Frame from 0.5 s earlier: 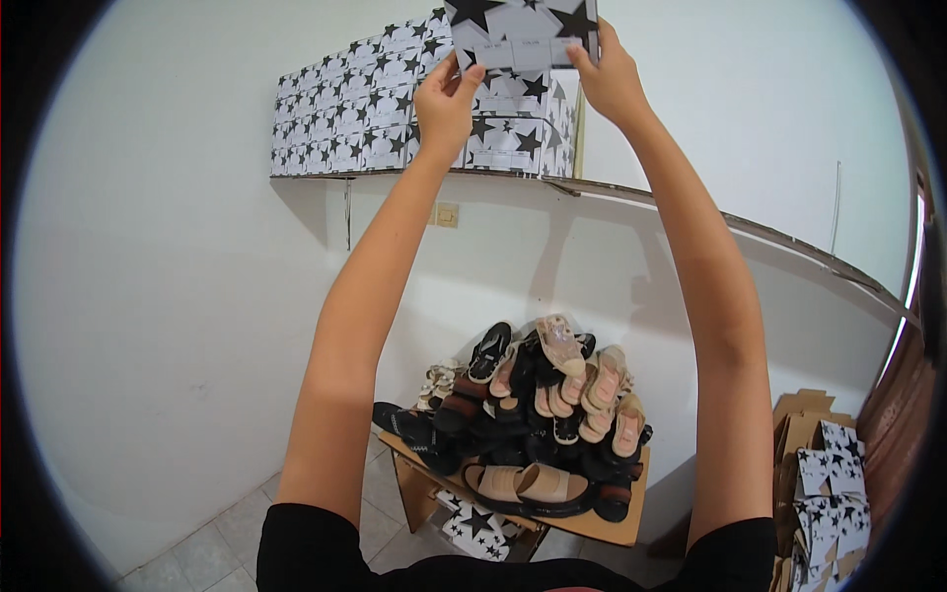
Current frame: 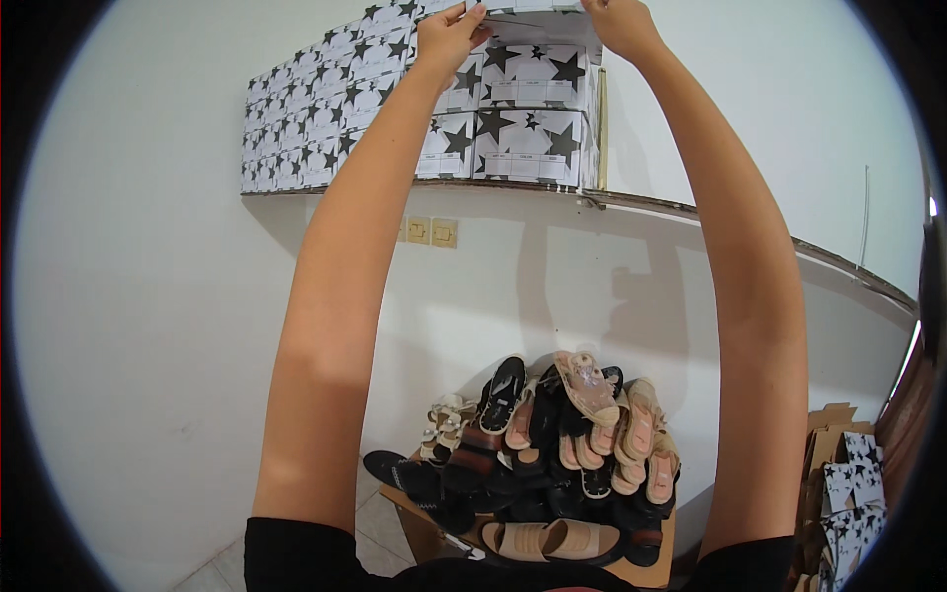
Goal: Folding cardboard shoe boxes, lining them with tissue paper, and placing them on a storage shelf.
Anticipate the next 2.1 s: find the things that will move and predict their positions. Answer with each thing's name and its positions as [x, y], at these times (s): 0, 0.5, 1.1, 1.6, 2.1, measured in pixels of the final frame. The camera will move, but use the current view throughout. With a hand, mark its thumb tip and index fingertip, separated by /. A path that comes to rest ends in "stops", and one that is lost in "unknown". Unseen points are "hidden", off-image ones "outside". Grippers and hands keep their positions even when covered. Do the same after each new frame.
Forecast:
white shoe box with black stars: [533, 18] [545, 34] hidden hidden hidden
left hand: [480, 8]/[479, 9] [499, 24]/[494, 21] [508, 36]/[495, 24] [540, 1]/outside [925, 288]/[918, 275]
right hand: outside [588, 19]/[602, 18] [592, 30]/[603, 41] [611, 75]/[633, 58] [871, 464]/[879, 443]

